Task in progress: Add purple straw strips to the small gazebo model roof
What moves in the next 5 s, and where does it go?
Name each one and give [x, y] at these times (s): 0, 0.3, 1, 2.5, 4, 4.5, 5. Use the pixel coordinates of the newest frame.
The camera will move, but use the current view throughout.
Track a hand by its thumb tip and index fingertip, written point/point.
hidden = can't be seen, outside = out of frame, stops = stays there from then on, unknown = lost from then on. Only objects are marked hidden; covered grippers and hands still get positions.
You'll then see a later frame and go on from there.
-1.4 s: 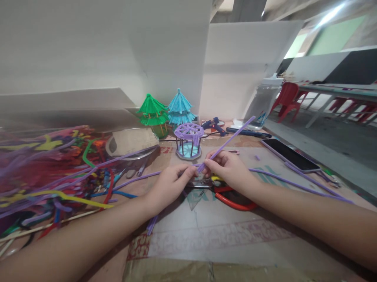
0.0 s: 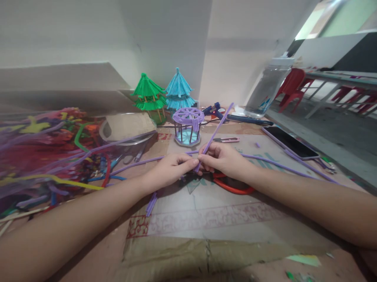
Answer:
long purple pipe cleaner: [215, 135] [217, 128] [213, 126] [198, 128] [200, 130] [203, 127] [215, 123]
left hand: [201, 162]/[202, 175] [200, 164]/[202, 174] [201, 162]/[203, 171] [200, 159]/[202, 167] [200, 160]/[202, 168] [201, 161]/[204, 167] [202, 164]/[205, 170]
right hand: [195, 160]/[199, 160] [197, 153]/[199, 155] [198, 155]/[202, 158] [191, 168]/[197, 160] [197, 164]/[199, 165] [201, 151]/[203, 155] [197, 157]/[199, 160]

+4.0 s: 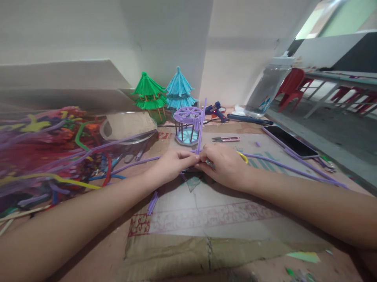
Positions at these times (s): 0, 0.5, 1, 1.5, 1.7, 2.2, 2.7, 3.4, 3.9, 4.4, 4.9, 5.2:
long purple pipe cleaner: [201, 129] [204, 126] [216, 122] [214, 128] [212, 130] [217, 124] [223, 120] [208, 91] [209, 48] [209, 53] [229, 88] [229, 91]
scissors with red and yellow handles: [214, 172] [214, 172] [214, 172] [214, 172] [214, 172] [214, 172] [214, 172] [218, 172] [216, 162] [239, 150] [233, 162] [233, 162]
left hand: [201, 159]/[203, 167] [203, 160]/[205, 166] [204, 163]/[206, 169] [205, 171]/[206, 168] [205, 170]/[206, 170] [205, 169]/[206, 169] [204, 162]/[206, 166] [194, 141]/[194, 150] [187, 129]/[188, 143] [181, 127]/[182, 141] [193, 149]/[190, 160] [189, 152]/[192, 160]
right hand: [198, 163]/[201, 164] [203, 150]/[204, 154] [198, 156]/[200, 159] [199, 154]/[201, 157] [199, 156]/[202, 159] [200, 155]/[202, 157] [201, 154]/[202, 157] [226, 174]/[210, 162] [228, 167]/[207, 154] [228, 163]/[213, 144] [231, 176]/[210, 159] [227, 176]/[212, 159]

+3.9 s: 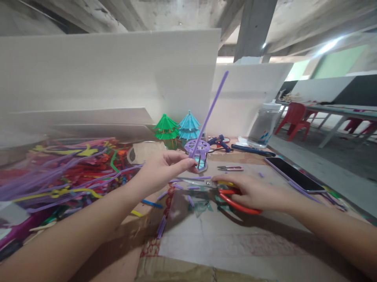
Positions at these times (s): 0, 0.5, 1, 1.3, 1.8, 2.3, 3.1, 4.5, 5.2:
long purple pipe cleaner: [210, 114] [210, 118] [224, 135] [224, 136] [218, 142] [227, 137] [204, 174] [204, 175] [208, 162]
scissors with red and yellow handles: [219, 189] [235, 180] [228, 189] [229, 189] [229, 189] [230, 190] [229, 184] [215, 204] [215, 204]
left hand: [195, 162]/[196, 171] [192, 160]/[191, 169] [199, 176]/[197, 185] [196, 178]/[199, 185] [201, 177]/[199, 186] [199, 179]/[199, 187] [198, 176]/[195, 185] [197, 176]/[196, 179] [202, 180]/[202, 185]
right hand: [231, 195]/[211, 181] [228, 190]/[216, 172] [228, 200]/[214, 186] [226, 200]/[216, 186] [223, 198]/[215, 188] [228, 203]/[214, 187] [219, 192]/[219, 188] [213, 175]/[207, 173] [205, 175]/[200, 174]

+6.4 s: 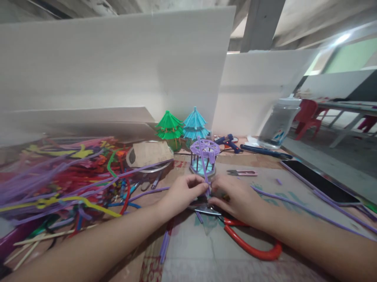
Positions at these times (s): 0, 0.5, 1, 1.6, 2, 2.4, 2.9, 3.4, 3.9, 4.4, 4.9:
long purple pipe cleaner: [204, 169] [204, 168] [204, 167] [204, 167] [205, 168] [206, 167] [202, 164] [207, 167] [206, 167] [212, 165] [209, 164]
right hand: [211, 199]/[215, 195] [210, 197]/[212, 195] [209, 197]/[212, 193] [210, 197]/[211, 194] [208, 198]/[211, 196] [208, 198]/[211, 197] [209, 189]/[209, 198] [209, 194]/[209, 201] stops

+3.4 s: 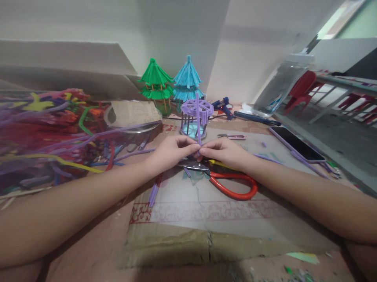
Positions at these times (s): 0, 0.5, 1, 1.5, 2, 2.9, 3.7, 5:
long purple pipe cleaner: [199, 124] [198, 124] [204, 122] [201, 123] [195, 121] [196, 126] [196, 119] [196, 113]
right hand: [198, 153]/[197, 160] [198, 152]/[198, 159] [198, 153]/[196, 160] [197, 155]/[197, 160] [199, 148]/[197, 160] [196, 159]/[203, 158] [197, 154]/[197, 159] [228, 178]/[212, 165]

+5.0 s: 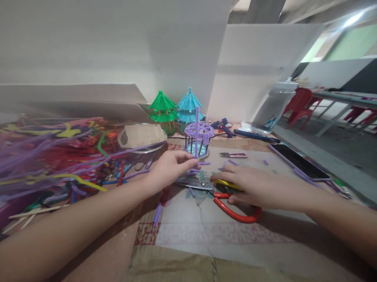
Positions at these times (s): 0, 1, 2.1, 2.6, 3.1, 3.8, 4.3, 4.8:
long purple pipe cleaner: [197, 136] [194, 115] [199, 129] [200, 129] [196, 165] [196, 165] [199, 170] [202, 158]
scissors with red and yellow handles: [218, 192] [249, 157] [245, 169] [245, 169] [236, 173] [231, 179] [222, 186] [222, 186]
left hand: [199, 161]/[199, 167] [192, 150]/[192, 156] [195, 160]/[193, 166] [195, 160]/[192, 166] [193, 158]/[191, 164] [181, 157]/[177, 162] [187, 160]/[189, 163] [199, 167]/[202, 169]
right hand: [230, 197]/[213, 184] [237, 166]/[231, 152] [238, 181]/[229, 170] [238, 182]/[229, 171] [227, 184]/[230, 182] [228, 191]/[222, 175] [232, 189]/[213, 177] [228, 188]/[214, 178]

